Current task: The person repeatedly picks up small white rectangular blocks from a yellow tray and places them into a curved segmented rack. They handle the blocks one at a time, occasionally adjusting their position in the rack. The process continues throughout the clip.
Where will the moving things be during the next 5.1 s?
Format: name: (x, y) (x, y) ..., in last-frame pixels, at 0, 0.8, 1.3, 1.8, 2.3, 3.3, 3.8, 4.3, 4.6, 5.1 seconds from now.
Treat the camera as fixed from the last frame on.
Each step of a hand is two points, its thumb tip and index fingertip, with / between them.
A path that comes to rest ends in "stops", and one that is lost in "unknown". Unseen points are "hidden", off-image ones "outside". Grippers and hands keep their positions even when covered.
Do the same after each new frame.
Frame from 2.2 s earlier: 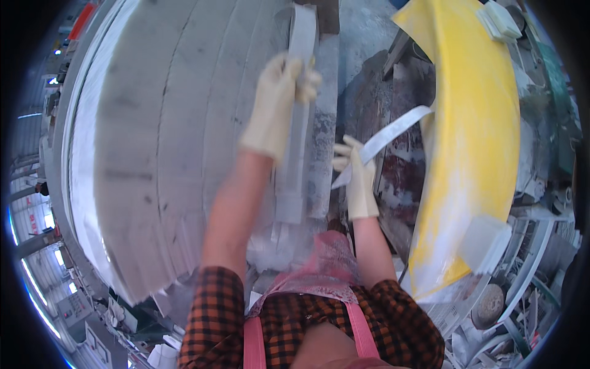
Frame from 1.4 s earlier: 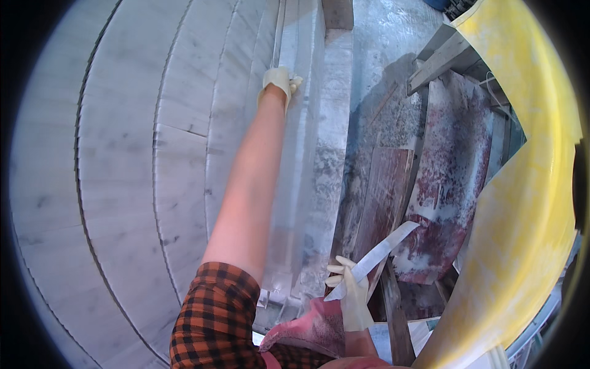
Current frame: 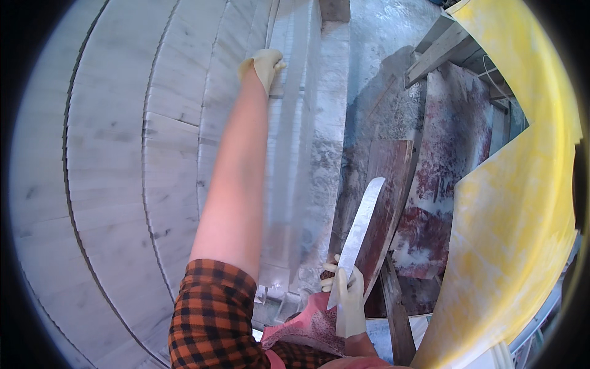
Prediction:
long white flexible strip: (284, 92) (272, 111) hidden hidden hidden hidden hidden hidden hidden hidden
stack of white marble tiles: hidden hidden hidden hidden hidden (528, 306) (534, 288) (525, 294) (528, 296) (522, 302)
left hand: (283, 57)/(273, 60) (278, 132)/(286, 148) (272, 290)/(279, 285) (352, 299)/(349, 299) (518, 306)/(510, 301) (525, 310)/(521, 305) (522, 313)/(519, 307) (511, 314)/(507, 307) (504, 312)/(500, 303) (516, 328)/(513, 296)
right hand: (339, 269)/(336, 258) (345, 258)/(337, 250) unknown

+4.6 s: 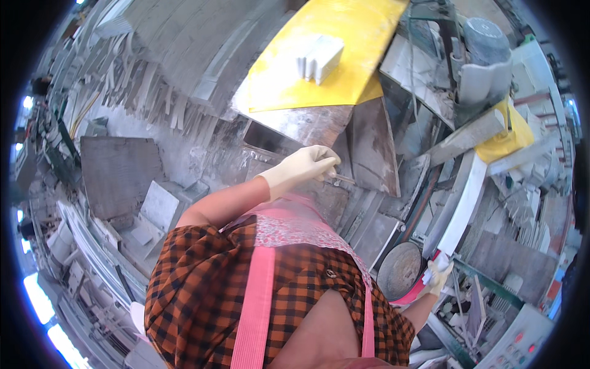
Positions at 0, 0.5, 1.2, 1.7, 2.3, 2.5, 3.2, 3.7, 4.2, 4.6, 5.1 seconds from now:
stack of white marble tiles: (437, 267) (368, 164) (263, 97) (260, 91) (268, 95) (269, 100) (282, 111) (268, 101) (265, 107) (267, 110) (259, 107)
left hand: (337, 161)/(337, 164) (365, 185)/(354, 161) (264, 101)/(249, 91) (263, 95)/(252, 90) (279, 106)/(259, 100) (288, 112)/(267, 111) (288, 112)/(276, 109) (281, 110)/(262, 93) (271, 107)/(256, 94) (273, 111)/(259, 96) (266, 106)/(254, 95)
right hand: (431, 262)/(452, 260) (347, 184)/(385, 145) (374, 179)/(386, 165) (429, 252)/(448, 244) (441, 237)/(460, 223) (449, 233)/(464, 225) (283, 114)/(296, 100) (405, 181)/(410, 170) (445, 233)/(463, 222) (445, 234)/(461, 222) (454, 228)/(465, 221)

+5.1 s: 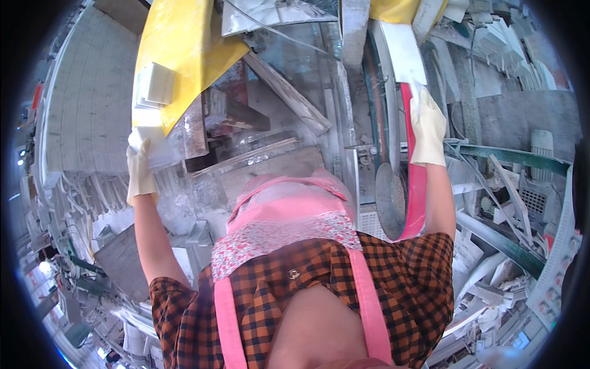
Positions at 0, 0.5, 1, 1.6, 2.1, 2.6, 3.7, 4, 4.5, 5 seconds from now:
stack of white marble tiles: (147, 140) (149, 147) (152, 144) (152, 148) (160, 139) (159, 133) (163, 134) (159, 138) (165, 146) (163, 153)
small bunch of white marble tiles: (415, 88) (411, 77) (411, 65) (214, 99) (160, 129) hidden hidden hidden hidden hidden
left hand: (146, 138)/(141, 135) (149, 142)/(144, 135) (153, 135)/(155, 150) (145, 132)/(156, 142) (152, 126)/(156, 137) (169, 141)/(143, 132) (157, 145)/(156, 141) (158, 144)/(157, 145) (129, 179)/(137, 167) (110, 176)/(115, 170)
right hand: (413, 102)/(421, 85) (404, 83)/(405, 58) (411, 78)/(409, 56) (220, 90)/(223, 88) (156, 147)/(162, 120) (181, 171)/(177, 137) (161, 134)/(159, 112) (171, 144)/(130, 135) (174, 141)/(155, 138) (167, 168)/(157, 133)

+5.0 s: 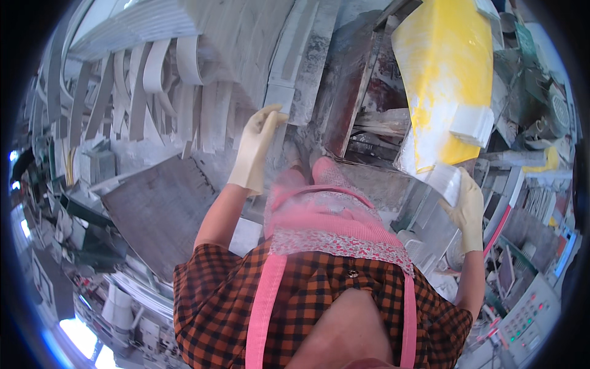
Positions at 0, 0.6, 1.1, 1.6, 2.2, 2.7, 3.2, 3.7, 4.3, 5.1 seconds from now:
stack of white marble tiles: (445, 183) (476, 57) outside outside outside outside outside outside outside outside
left hand: (275, 113)/(278, 106) (285, 67)/(290, 61) outside outside outside outside outside outside outside outside
right hand: (445, 200)/(459, 168) (471, 71)/(494, 50) outside outside outside outside outside outside outside outside

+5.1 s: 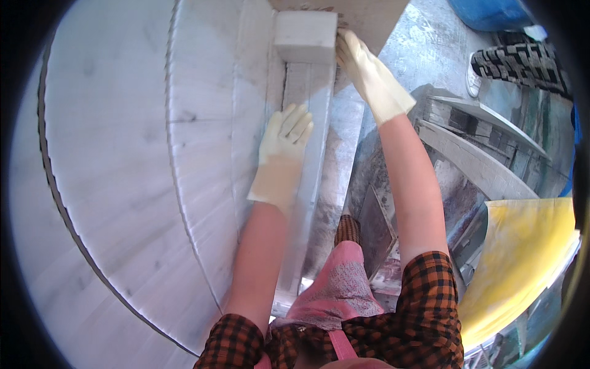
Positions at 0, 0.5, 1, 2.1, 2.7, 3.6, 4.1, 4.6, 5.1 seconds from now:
left hand: (275, 114)/(292, 108) (279, 102)/(287, 95) (291, 74)/(294, 64) (285, 157)/(282, 142) (284, 155)/(281, 145) (279, 337)/(281, 319) (285, 364)/(289, 350) outside outside
right hand: (333, 55)/(343, 31) (341, 87)/(351, 73) (305, 56)/(335, 25) (310, 65)/(335, 45) (322, 43)/(347, 28) (376, 363)/(393, 363) outside outside (410, 368)/(411, 367)

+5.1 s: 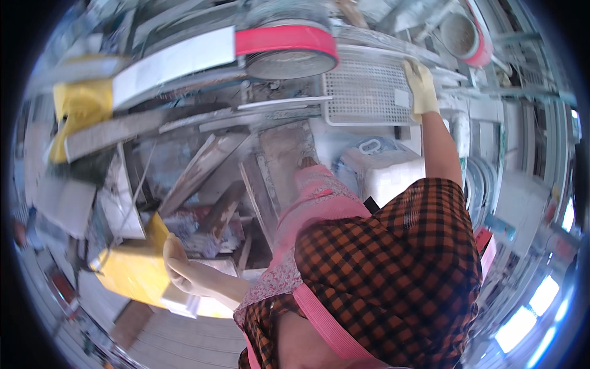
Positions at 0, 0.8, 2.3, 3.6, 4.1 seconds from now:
square white marble tile: (401, 98) (401, 98) (320, 74) (177, 163) (195, 174)
left hand: (168, 258)/(171, 241) (379, 102)/(380, 89) (287, 74)/(306, 66) (196, 169)/(189, 155) (195, 183)/(202, 173)
right hand: (404, 64)/(405, 58) (455, 129)/(461, 110) (403, 73)/(408, 55) (154, 167)/(148, 126) (291, 49)/(255, 31)

